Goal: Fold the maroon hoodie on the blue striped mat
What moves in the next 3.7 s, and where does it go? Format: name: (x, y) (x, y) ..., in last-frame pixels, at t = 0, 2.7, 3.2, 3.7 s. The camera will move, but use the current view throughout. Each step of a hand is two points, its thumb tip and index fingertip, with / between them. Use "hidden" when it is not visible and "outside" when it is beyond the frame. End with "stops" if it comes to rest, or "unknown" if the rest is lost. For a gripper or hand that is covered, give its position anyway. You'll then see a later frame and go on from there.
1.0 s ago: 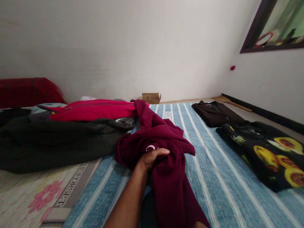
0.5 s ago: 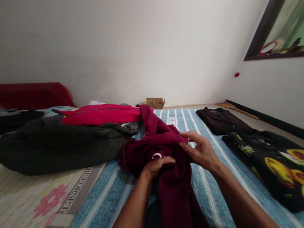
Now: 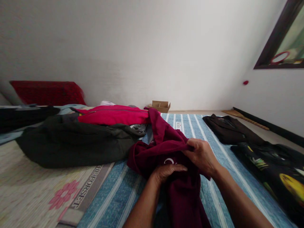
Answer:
maroon hoodie: (167, 161) (193, 165) (196, 138) (178, 135)
left hand: (188, 171)/(187, 165) (157, 156)/(166, 146) (154, 115)/(157, 110) (169, 115)/(167, 114)

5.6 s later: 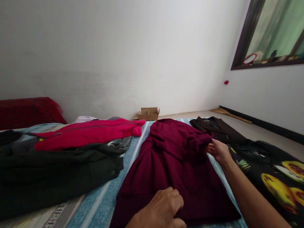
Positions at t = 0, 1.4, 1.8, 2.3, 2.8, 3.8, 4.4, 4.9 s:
maroon hoodie: (173, 168) (174, 170) (174, 172) (174, 174) (174, 175) (174, 169) (173, 164) (171, 164)
left hand: outside/(181, 220) (127, 191)/(126, 191) (121, 195)/(121, 196) (116, 191)/(118, 192) unknown
right hand: (208, 138)/(211, 141) (214, 182)/(221, 180) (216, 197)/(217, 182) (190, 224)/outside outside (190, 185)/(192, 173) (193, 177)/(195, 170) (193, 153)/(194, 160)

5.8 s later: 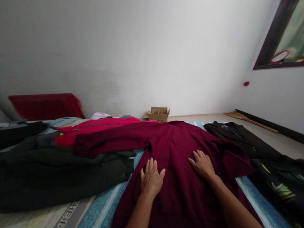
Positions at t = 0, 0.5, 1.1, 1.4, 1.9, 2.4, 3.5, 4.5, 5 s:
maroon hoodie: (177, 166) (177, 172) (177, 171) (177, 173) (181, 174) (180, 176) (181, 164) (183, 166) (180, 166)
left hand: (162, 170)/(155, 161) (147, 167)/(145, 160) (135, 163)/(135, 163) (140, 171)/(135, 172) (134, 185)/(133, 184) (131, 187)/(130, 186) (171, 174)/(166, 163) (187, 157)/(182, 149) (187, 158)/(182, 151)
right hand: (190, 158)/(193, 152) (191, 160)/(195, 154) (193, 160)/(196, 154) (193, 160)/(196, 155) (176, 224)/(177, 215) outside (177, 212)/(174, 216) (204, 175)/(206, 166) (227, 170)/(229, 178)

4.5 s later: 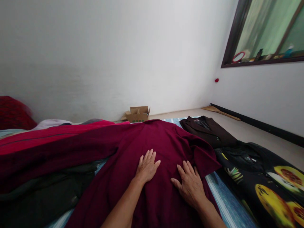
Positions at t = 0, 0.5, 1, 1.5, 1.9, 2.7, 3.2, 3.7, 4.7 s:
maroon hoodie: (154, 171) (151, 172) (149, 166) (148, 160) (148, 160) (148, 166) (152, 167) (150, 162) (149, 155)
left hand: (159, 160)/(155, 152) (159, 161)/(156, 154) (175, 149)/(172, 144) (175, 150)/(172, 144) (176, 150)/(174, 145) (177, 151)/(174, 145) (157, 165)/(154, 155) (174, 137)/(174, 137) (188, 131)/(186, 128)
right hand: (174, 177)/(177, 166) (195, 167)/(197, 174) (207, 163)/(216, 159) (213, 146)/(212, 143) (213, 137)/(216, 132) (194, 156)/(193, 158) (193, 157)/(193, 158) (192, 156)/(192, 158) (192, 155)/(191, 157)

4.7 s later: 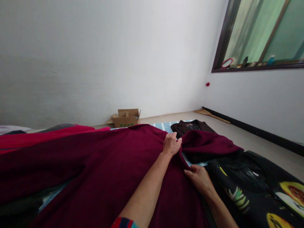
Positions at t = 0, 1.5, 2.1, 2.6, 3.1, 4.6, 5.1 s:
maroon hoodie: (131, 174) (132, 172) (131, 172) (131, 173) (130, 173) (117, 184) (123, 182)
left hand: (180, 139)/(178, 136) (199, 160)/(206, 148) (201, 141)/(201, 140) (191, 155)/(187, 155) (189, 159)/(188, 140) (102, 139)/(98, 142) (141, 141)/(137, 141)
right hand: (185, 171)/(184, 174) (185, 170)/(184, 172) (185, 170)/(184, 171) (186, 170)/(184, 170) (187, 171)/(186, 172) (173, 196)/(172, 192) (172, 198)/(171, 196)

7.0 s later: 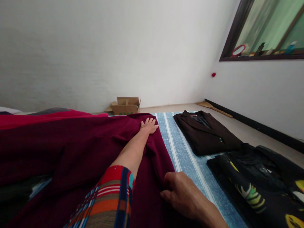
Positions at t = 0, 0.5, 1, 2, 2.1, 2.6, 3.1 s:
maroon hoodie: (112, 161) (114, 177) (110, 190) (93, 211) (91, 217) (92, 211) (102, 195)
left hand: (158, 124)/(156, 120) (151, 140)/(152, 136) (110, 169)/(125, 155) (99, 126)/(103, 124) (101, 120)/(105, 118) (99, 139)/(104, 134) (138, 148)/(132, 149)
right hand: (166, 197)/(167, 195) (167, 197)/(166, 194) (182, 215)/(182, 203) outside outside outside outside

